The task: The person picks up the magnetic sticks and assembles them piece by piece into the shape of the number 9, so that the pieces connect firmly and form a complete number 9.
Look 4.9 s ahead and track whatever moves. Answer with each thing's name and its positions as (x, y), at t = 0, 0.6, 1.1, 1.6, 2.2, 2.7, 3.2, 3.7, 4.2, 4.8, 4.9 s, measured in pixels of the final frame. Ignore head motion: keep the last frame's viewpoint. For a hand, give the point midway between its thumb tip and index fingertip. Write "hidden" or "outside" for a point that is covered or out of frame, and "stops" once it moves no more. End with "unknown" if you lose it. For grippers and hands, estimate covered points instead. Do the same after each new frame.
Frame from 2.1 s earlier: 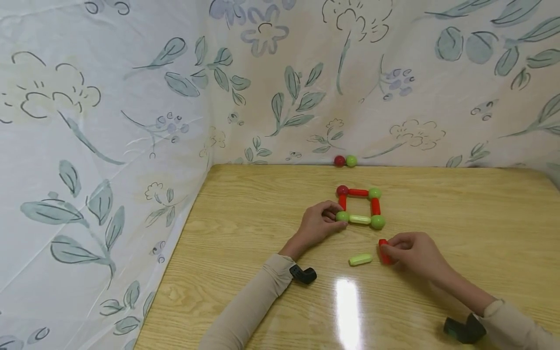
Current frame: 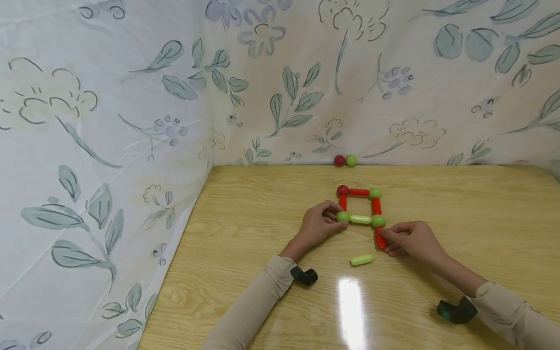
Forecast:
red magnetic stick: (381, 239) (381, 238) (383, 239) (388, 240) (391, 242) (389, 241) (386, 233) (379, 222) stops
dark red magnetic ball: (339, 160) (339, 160) (339, 160) (339, 160) (341, 162) (338, 159) (341, 180) (366, 225) (380, 237) stops
square of magnetic sticks and balls: (360, 206) (360, 206) (360, 206) (360, 206) (360, 206) (360, 206) (360, 206) (358, 194) stops
left hand: (348, 219) (346, 218) (343, 204) (339, 163) (346, 161) (345, 159) (349, 179) (371, 228) (385, 241) stops
right hand: (385, 235) (384, 235) (385, 237) (390, 238) (393, 240) (391, 238) (388, 231) (382, 220) (380, 219) (387, 225) (388, 228)

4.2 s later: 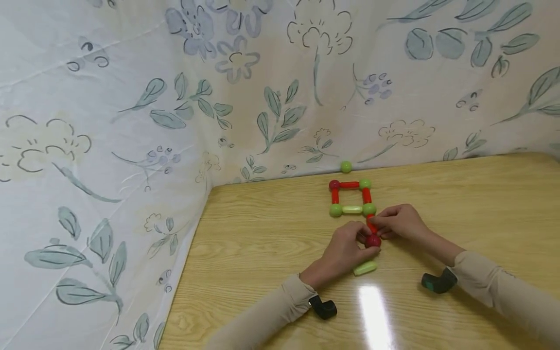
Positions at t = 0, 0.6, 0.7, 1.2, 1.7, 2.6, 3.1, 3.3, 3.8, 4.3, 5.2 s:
red magnetic stick: (371, 225) (372, 223) (371, 223) (373, 222) (373, 222) (378, 225) (377, 227) (377, 228) (377, 229) (380, 232) (381, 236)
dark red magnetic ball: (374, 241) (374, 240) (373, 240) (376, 239) (377, 238) (382, 241) (383, 244) (384, 245) (383, 245) (386, 248) (389, 253)
light green magnetic stick: (365, 268) (365, 268) (365, 268) (365, 268) (366, 266) (362, 248) (363, 245) (365, 246) (364, 246) (365, 248) (367, 253)
left hand: (378, 244) (379, 243) (379, 243) (374, 241) (370, 253) (367, 250) (367, 248) (368, 249) (365, 249) (358, 252) (332, 194)
right hand: (374, 222) (380, 229) (380, 232) (377, 242) (380, 241) (385, 243) (386, 247) (387, 248) (386, 248) (387, 252) (392, 257)

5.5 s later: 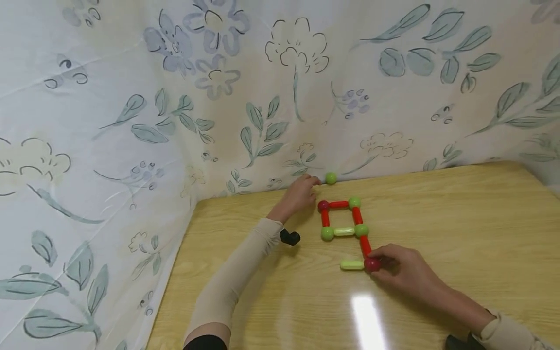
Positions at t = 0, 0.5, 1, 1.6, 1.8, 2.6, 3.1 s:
green magnetic ball: (331, 179) (331, 179) (332, 178) (324, 176) (318, 178) (289, 213) (305, 247)
left hand: (320, 189) (331, 180) (337, 180) (331, 176) (324, 178) (296, 214) (313, 246)

